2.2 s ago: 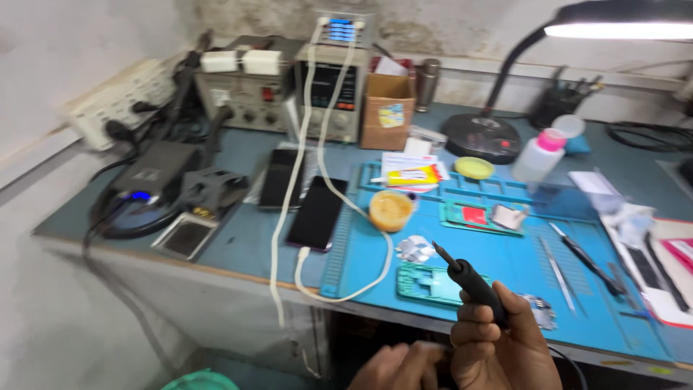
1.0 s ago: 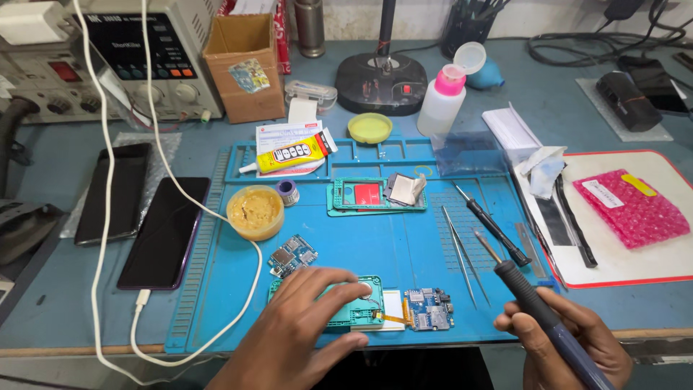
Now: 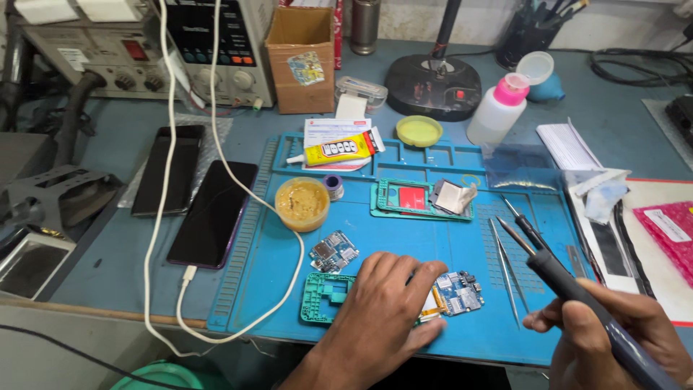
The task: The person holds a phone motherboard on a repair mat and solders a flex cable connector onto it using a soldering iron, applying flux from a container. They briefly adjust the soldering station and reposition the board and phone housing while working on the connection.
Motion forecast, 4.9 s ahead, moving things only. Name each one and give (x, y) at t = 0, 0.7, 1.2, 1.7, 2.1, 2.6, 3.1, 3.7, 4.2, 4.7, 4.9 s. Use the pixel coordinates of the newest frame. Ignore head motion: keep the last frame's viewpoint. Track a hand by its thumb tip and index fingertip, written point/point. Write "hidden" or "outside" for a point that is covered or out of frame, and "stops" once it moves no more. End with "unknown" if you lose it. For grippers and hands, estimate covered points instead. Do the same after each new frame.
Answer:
soldering iron: (583, 303) (501, 289) (522, 294) (530, 298) (528, 299) (527, 298) (528, 299) (528, 302) (558, 307) (564, 347) (555, 358)
purple solder wire spool: (332, 186) (350, 181) (362, 178) (397, 228) (398, 228) (398, 228) (400, 229) (375, 203) (358, 200) (342, 198) (342, 198)
green phone housing with speaker: (330, 299) (372, 303) stops
left hand: (443, 332)/(442, 270) (348, 201)/(337, 168) (360, 183)/(359, 168) (402, 241)/(396, 220) (402, 243)/(396, 219) (401, 242)/(395, 219) (403, 242)/(397, 219) (379, 215)/(371, 198) (343, 198)/(337, 188) (412, 266)/(401, 236) (449, 322)/(428, 292)
right hand: (580, 304)/(581, 291) (491, 284)/(498, 271) (526, 283)/(513, 277) (537, 288)/(523, 283) (534, 287)/(519, 282) (533, 287)/(519, 282) (533, 286)/(520, 282) (536, 292)/(521, 285) (543, 307)/(557, 285) (554, 341)/(553, 332) (543, 350)/(549, 343)

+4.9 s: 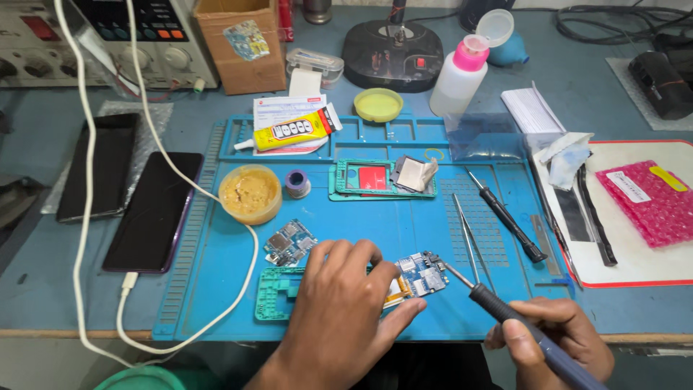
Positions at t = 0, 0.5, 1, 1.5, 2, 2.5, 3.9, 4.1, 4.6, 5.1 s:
soldering iron: (525, 326) (520, 343) (551, 346) (656, 379) (680, 380) (635, 355) (538, 328) (536, 325) (537, 323) (531, 352)
metal tweezers: (472, 242) (472, 242) (472, 242) (455, 202) (483, 205) (381, 259) (335, 341) (318, 314) (340, 273) (357, 278)
left hand: (417, 304)/(395, 275) (400, 312)/(388, 301) (408, 298)/(390, 283) (490, 256)/(479, 240) (481, 241)/(472, 210) (366, 265)/(385, 228) (377, 336)/(363, 311) (376, 306)/(360, 286) (383, 283)/(372, 271) (395, 291)/(382, 283)
right hand: (513, 319)/(519, 312) (509, 336)/(515, 322) (548, 338)/(550, 322) (662, 351)/(617, 366) (685, 355)/(634, 363) (633, 366)/(622, 353) (516, 313)/(518, 307) (507, 313)/(513, 298) (505, 315)/(518, 301) (494, 336)/(506, 328)

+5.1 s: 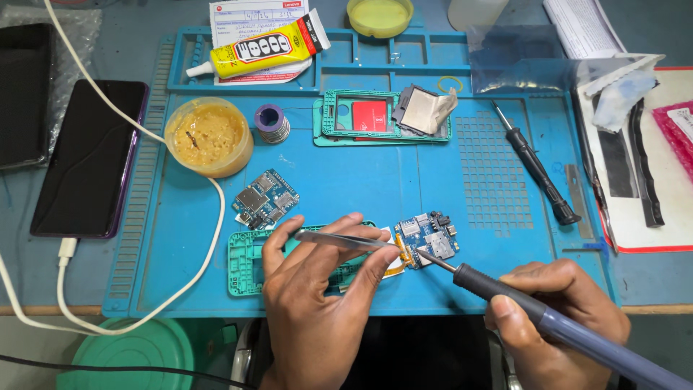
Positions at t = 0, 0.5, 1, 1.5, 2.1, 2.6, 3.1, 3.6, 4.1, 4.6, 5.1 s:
soldering iron: (538, 314) (538, 316) (536, 317) (531, 318) (533, 315) (533, 318) (529, 318) (530, 322) (531, 326) (538, 331) (539, 339)
right hand: (499, 296)/(513, 287) (498, 300)/(516, 296) (493, 302)/(510, 290) (489, 301)/(505, 292) (488, 296)/(504, 282) (487, 301)/(503, 287) (486, 302)/(502, 287) (489, 306)/(504, 294) (489, 309)/(505, 295) (493, 314)/(512, 302) (496, 319)/(517, 311)

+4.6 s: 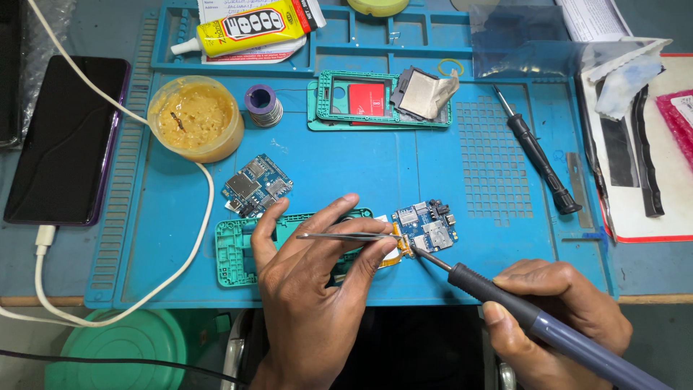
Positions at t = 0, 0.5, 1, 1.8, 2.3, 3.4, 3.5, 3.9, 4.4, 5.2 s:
metal tweezers: (348, 236) (346, 237) (347, 238) (347, 242) (346, 242) (346, 241) (346, 241) (343, 237) (341, 229) (335, 217)

